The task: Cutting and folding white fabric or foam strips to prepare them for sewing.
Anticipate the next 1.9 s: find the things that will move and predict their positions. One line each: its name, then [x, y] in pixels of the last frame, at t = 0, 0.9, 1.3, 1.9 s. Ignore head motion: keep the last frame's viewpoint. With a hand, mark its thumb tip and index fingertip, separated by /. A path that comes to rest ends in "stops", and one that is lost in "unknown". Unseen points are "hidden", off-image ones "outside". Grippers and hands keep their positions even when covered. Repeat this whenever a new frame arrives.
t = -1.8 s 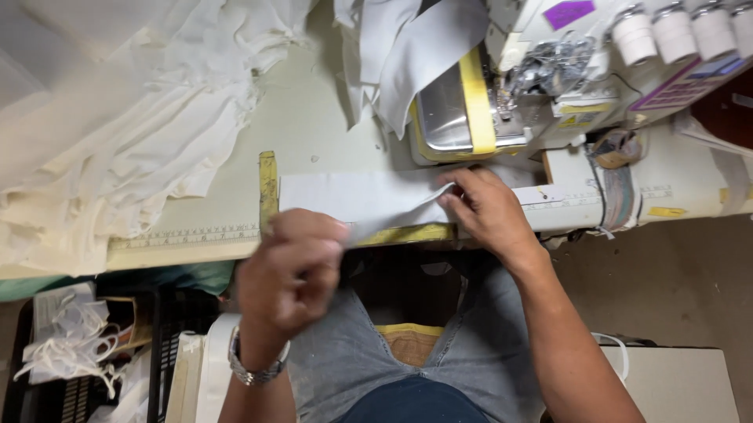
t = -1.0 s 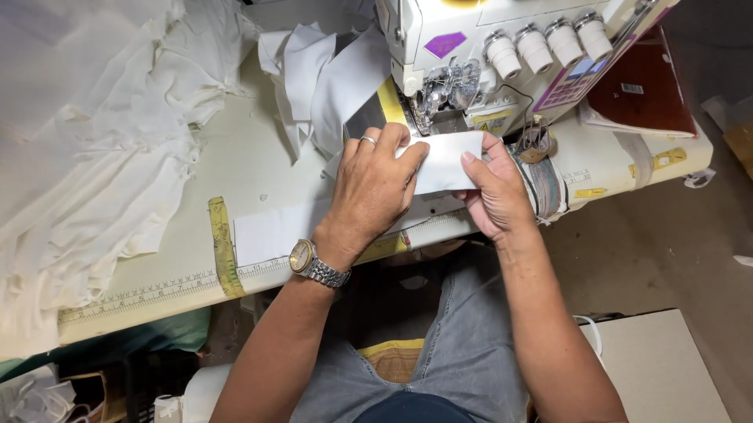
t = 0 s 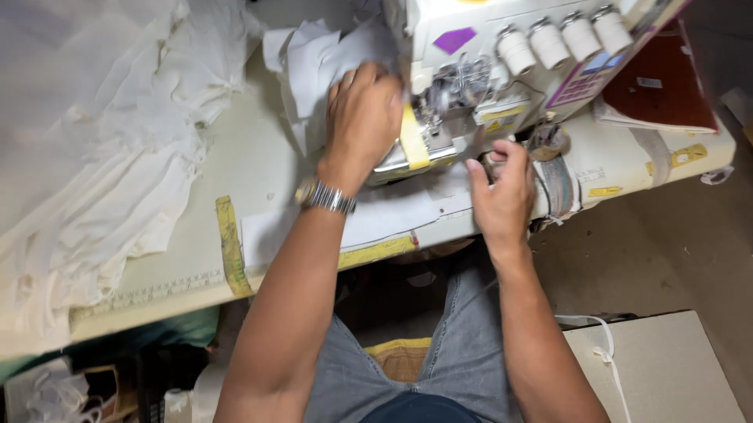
white fabric strip: [358, 60] [364, 85] stops
white fabric strip: [374, 215] [345, 234] [426, 164] [443, 143]
left hand: [393, 92]/[397, 93] [296, 243]/[290, 237] [391, 154]/[399, 136] [422, 140]/[422, 134]
right hand: [468, 163]/[491, 147] [399, 215]/[398, 197] [469, 153]/[474, 143] [480, 136]/[489, 127]

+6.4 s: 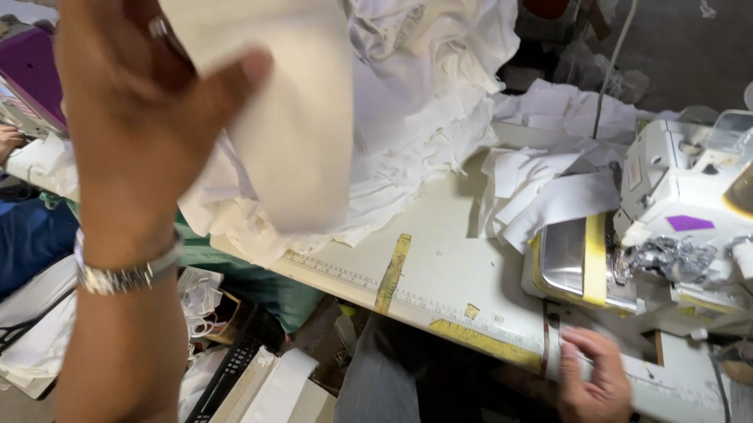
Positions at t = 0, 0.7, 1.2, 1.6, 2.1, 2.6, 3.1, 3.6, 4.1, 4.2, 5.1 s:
thick stack of white fabric strips: hidden [489, 375] [455, 375] [454, 378] [464, 406] [452, 392] [480, 398] [461, 348] [487, 309] [489, 311] [501, 304]
stack of white fabric strips: hidden [478, 407] [455, 420] outside [407, 382] [380, 377] stops
right hand: [570, 345]/[566, 333] [486, 405]/[490, 365] [471, 410]/[471, 374] [465, 412]/[486, 357] [463, 413]/[468, 395] [458, 403]/[467, 382] [487, 414]/[488, 399] outside/[506, 405] [579, 351]/[602, 332] [544, 368]/[563, 340] [561, 353]/[545, 331]

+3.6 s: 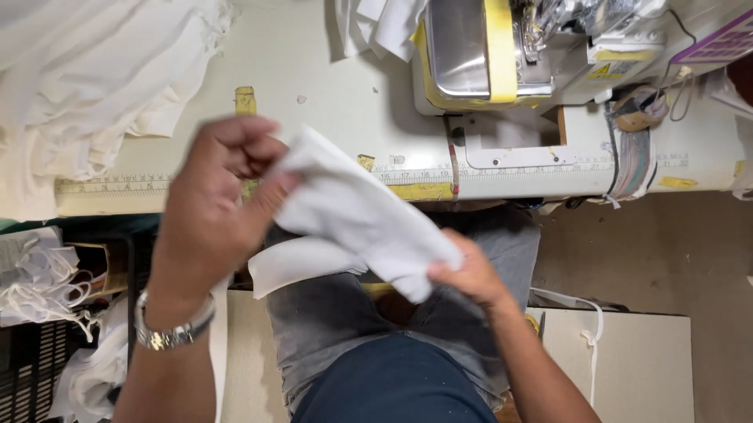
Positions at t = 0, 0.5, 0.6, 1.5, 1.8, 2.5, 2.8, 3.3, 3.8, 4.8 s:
thick stack of white fabric strips: [362, 215] [378, 157] [381, 159] [394, 143] [393, 144] [371, 147] [371, 147] [371, 147] [372, 155] [372, 154]
dark-handled scissors: [540, 329] [540, 329] [540, 329] hidden hidden [524, 309] [540, 363] [532, 335] [466, 262] [467, 285]
left hand: [298, 179]/[283, 139] [272, 148]/[252, 113] [304, 145]/[298, 113] [373, 135]/[374, 120] [375, 136]/[374, 117] [346, 132]/[360, 111] [395, 172]/[400, 161] [420, 193]/[430, 165] [419, 181]/[427, 163] [425, 169]/[424, 166]
right hand: [428, 268]/[425, 240] [486, 167]/[508, 136] [454, 198]/[468, 161] [468, 173]/[448, 157] [466, 173]/[445, 157] [539, 329]/[542, 322] [528, 379]/[541, 369] [522, 380]/[507, 323] [472, 312]/[445, 264] [466, 329]/[452, 280]

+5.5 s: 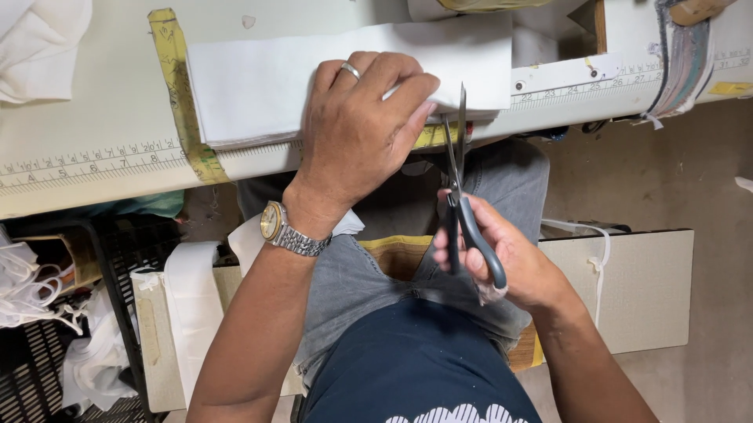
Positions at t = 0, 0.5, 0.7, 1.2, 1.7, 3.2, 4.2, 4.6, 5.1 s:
thick stack of white fabric strips: [349, 80] [357, 70] [360, 70] [370, 78] stops
dark-handled scissors: [458, 197] [452, 150] [447, 153] [554, 244] [548, 268] hidden hidden hidden hidden
left hand: [426, 99]/[427, 92] [423, 99]/[435, 99] [435, 106]/[437, 105] [430, 111]/[431, 107] [198, 93]/[172, 74] outside outside outside [201, 107]/[201, 97]
right hand: [465, 257]/[440, 194] [439, 197]/[429, 159] [424, 203]/[426, 171] [535, 255]/[555, 220] [566, 265]/[574, 248] outside [626, 19]/outside [446, 82]/[454, 75] [439, 89]/[444, 73]

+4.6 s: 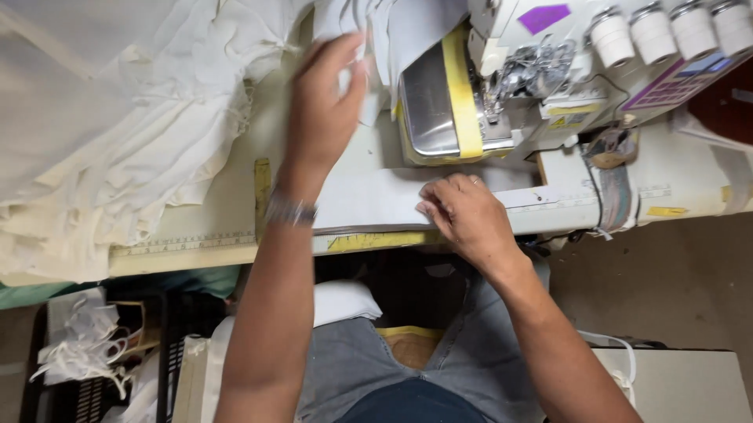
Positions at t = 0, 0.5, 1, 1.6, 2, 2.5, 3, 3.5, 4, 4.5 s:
white fabric strip: hidden [359, 201] [392, 201] [495, 149] [499, 136] [427, 27] [418, 49] stops
white fabric strip: hidden hidden hidden hidden hidden hidden hidden [358, 200] [432, 228] [486, 154]
left hand: [360, 63]/[363, 35] [266, 214]/[267, 209] [345, 260]/[339, 252] [479, 149]/[481, 143] [476, 137]/[480, 128] [464, 81]/[461, 81] [355, 82]/[351, 52] [270, 206]/[270, 204] [395, 285]/[404, 270] [471, 157]/[481, 142]
right hand: [424, 205]/[430, 201] [423, 209]/[427, 199] [446, 205]/[446, 189] [535, 153]/[539, 138] [538, 138]/[553, 127] [528, 158]/[549, 143] [440, 193]/[439, 190] [426, 211]/[428, 198] [432, 217]/[430, 187] [523, 143]/[526, 134]

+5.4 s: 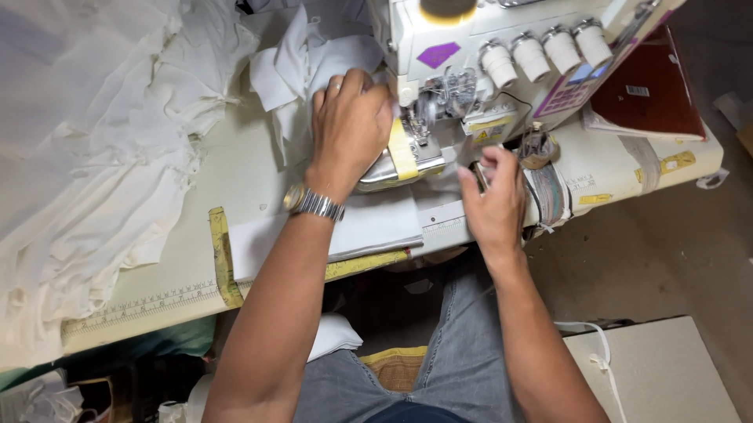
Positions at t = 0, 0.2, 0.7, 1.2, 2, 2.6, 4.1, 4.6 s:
white fabric strip: [351, 61] [348, 32] [352, 89] [352, 89] [352, 89] [352, 89] hidden hidden
white fabric strip: hidden hidden [322, 232] [315, 233] [364, 243] [432, 175] [338, 107] [338, 107]
left hand: [381, 102]/[382, 105] [367, 63]/[371, 62] [231, 240]/[212, 228] [229, 256]/[230, 250] [317, 306]/[333, 291] [412, 171]/[413, 163] [232, 255]/[214, 245] [231, 263]/[231, 257]
right hand: [460, 171]/[486, 154] [449, 203]/[455, 184] [387, 231]/[387, 220] [385, 241]/[386, 224] [401, 228]/[391, 206] [462, 173]/[463, 162] [389, 238]/[389, 224] [382, 235]/[387, 225]

